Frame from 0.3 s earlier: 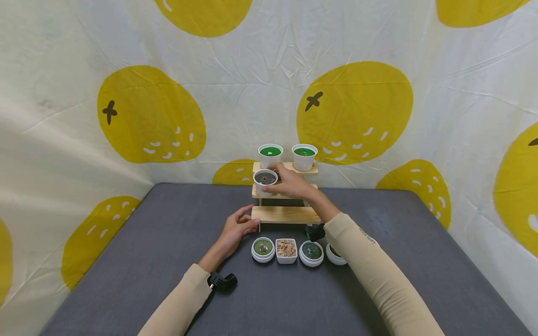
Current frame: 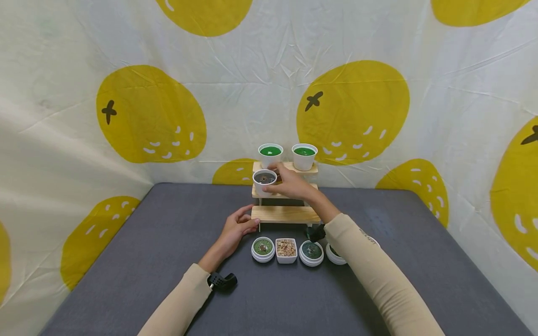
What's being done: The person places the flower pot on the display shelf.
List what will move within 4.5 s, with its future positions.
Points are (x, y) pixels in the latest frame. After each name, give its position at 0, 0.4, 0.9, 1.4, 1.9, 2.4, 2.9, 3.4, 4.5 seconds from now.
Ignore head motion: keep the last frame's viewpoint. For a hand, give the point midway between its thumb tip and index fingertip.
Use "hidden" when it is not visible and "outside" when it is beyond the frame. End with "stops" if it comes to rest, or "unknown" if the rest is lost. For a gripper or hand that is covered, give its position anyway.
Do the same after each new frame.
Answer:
right hand: (270, 179) (270, 178) (271, 177) (273, 178) (279, 178) (293, 178) (309, 184) (329, 192) (359, 217)

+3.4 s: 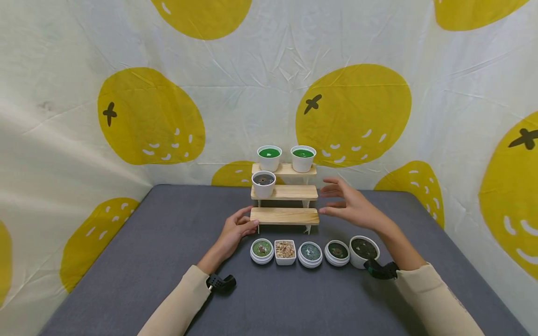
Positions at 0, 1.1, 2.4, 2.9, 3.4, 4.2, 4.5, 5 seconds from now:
white tapered pot with dark speckled filling: (363, 252) (363, 252) (363, 248) (364, 237) (359, 228) (349, 216) (344, 210) (336, 205)
right hand: (326, 194) (356, 220) (369, 249) (368, 240) (363, 231) (352, 218) (347, 212) (340, 205)

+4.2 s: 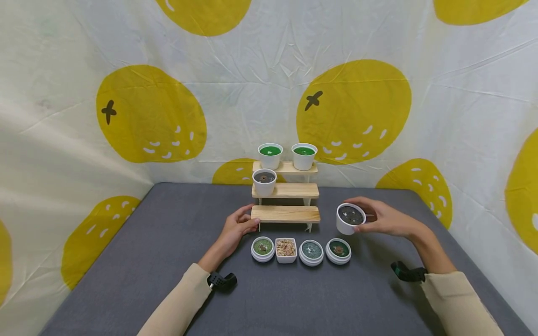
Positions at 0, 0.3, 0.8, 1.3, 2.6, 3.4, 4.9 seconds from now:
white tapered pot with dark speckled filling: (350, 218) (345, 213) (338, 206) (330, 200) (310, 186) (299, 182) (290, 182)
right hand: (353, 217) (349, 211) (341, 204) (335, 199) (313, 184) (304, 180) (295, 178)

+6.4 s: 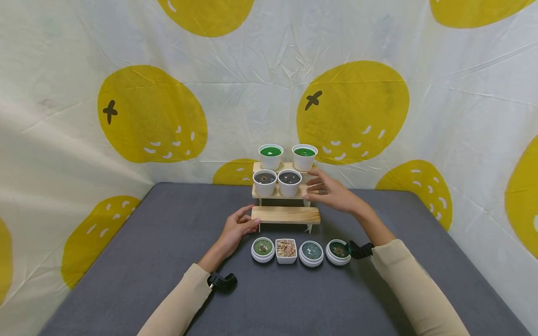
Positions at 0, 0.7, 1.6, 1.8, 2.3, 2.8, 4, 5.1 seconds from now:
low round white pot with dark green filling: (338, 252) (338, 252) (338, 252) (338, 252) (338, 252) (338, 246) (329, 220) (319, 195)
right hand: (311, 184) (327, 205) (340, 243) (341, 248) (343, 253) (342, 245) (332, 220) (322, 194)

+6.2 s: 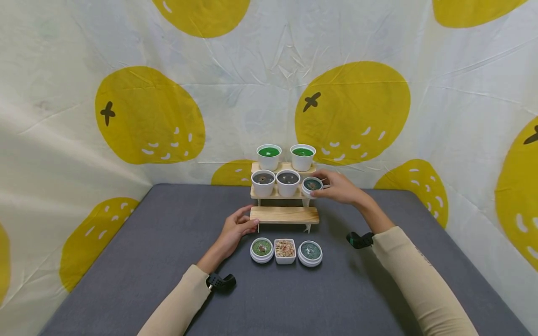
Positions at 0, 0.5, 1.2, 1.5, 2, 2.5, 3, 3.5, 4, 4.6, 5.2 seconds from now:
right hand: (315, 185) (314, 185) (312, 184) (312, 183) (312, 183) (313, 182) (315, 183) (323, 186) (331, 197) (329, 215) (322, 233)

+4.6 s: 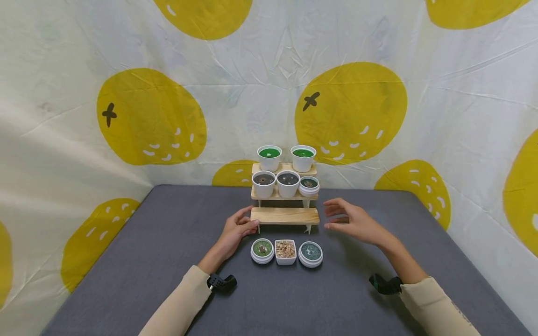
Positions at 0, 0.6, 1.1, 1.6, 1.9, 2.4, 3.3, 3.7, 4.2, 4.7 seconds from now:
low round white pot with blue-gray filling: (310, 254) (310, 254) (310, 254) (310, 254) (310, 254) (310, 254) (311, 247) (312, 241) (308, 234) (300, 228)
right hand: (330, 215) (323, 234) (319, 245) (316, 251) (315, 252) (314, 254) (315, 248) (316, 241) (311, 234) (303, 228)

